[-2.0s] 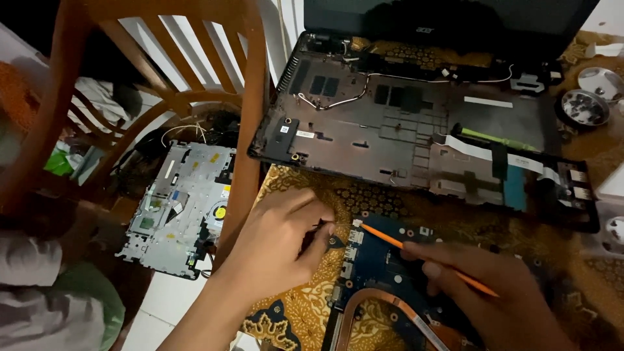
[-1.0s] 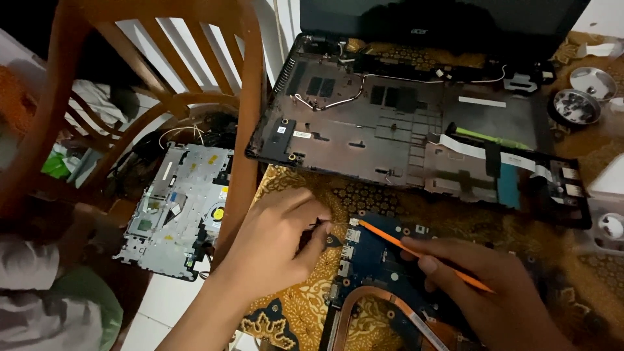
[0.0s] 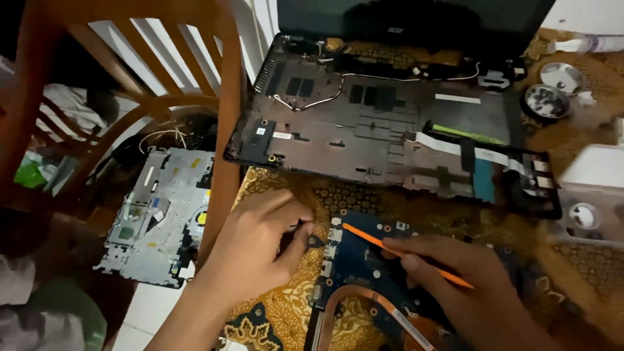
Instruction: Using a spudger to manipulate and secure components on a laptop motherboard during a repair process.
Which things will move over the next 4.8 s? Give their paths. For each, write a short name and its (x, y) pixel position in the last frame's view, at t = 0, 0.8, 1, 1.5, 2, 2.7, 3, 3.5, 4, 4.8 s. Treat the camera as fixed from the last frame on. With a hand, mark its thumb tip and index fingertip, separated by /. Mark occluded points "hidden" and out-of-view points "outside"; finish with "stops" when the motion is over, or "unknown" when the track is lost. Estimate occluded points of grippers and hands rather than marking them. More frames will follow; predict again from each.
orange plastic spudger: (409, 256) (408, 256) (406, 254) (475, 250) outside (518, 301) (503, 273) (503, 263) (505, 270) (513, 262)
thin metal tool with dark handle: (293, 226) (294, 226) (294, 227) (284, 223) (373, 233) hidden hidden hidden hidden hidden
left hand: (308, 227)/(311, 222) (306, 226)/(310, 224) (306, 227)/(310, 224) (297, 218)/(299, 224) (396, 240)/(399, 241) (430, 255)/(434, 239) (423, 259)/(429, 236) (422, 251)/(430, 236) (415, 250)/(432, 234) (421, 280)/(434, 237)
right hand: (410, 258)/(385, 237) (407, 257)/(384, 236) (407, 257)/(382, 236) (479, 253)/(455, 228) outside (548, 300)/(544, 318) (522, 284)/(510, 287) (515, 273)/(510, 278) (507, 281)/(485, 267) (529, 271)/(513, 247)

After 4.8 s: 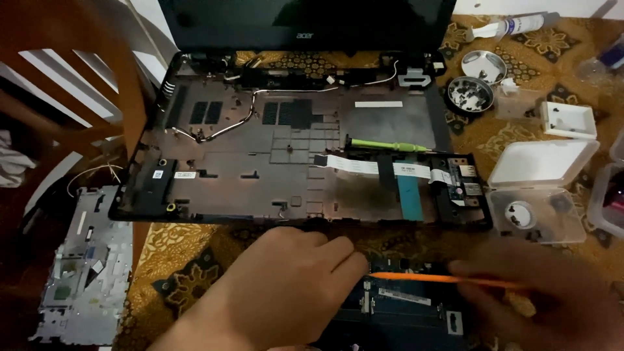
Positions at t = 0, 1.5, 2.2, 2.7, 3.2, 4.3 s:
orange plastic spudger: (450, 280) (463, 260) (457, 260) (456, 257) stops
left hand: (352, 324)/(363, 268) (342, 277)/(347, 276) (344, 275)/(345, 274) (345, 275)/(348, 274) (345, 276)/(349, 271) (344, 275)/(349, 266)
right hand: (467, 287)/(448, 263) (464, 229)/(428, 264) (457, 236)/(426, 263) (454, 231)/(419, 267) (462, 229)/(429, 259) (459, 231)/(423, 258)

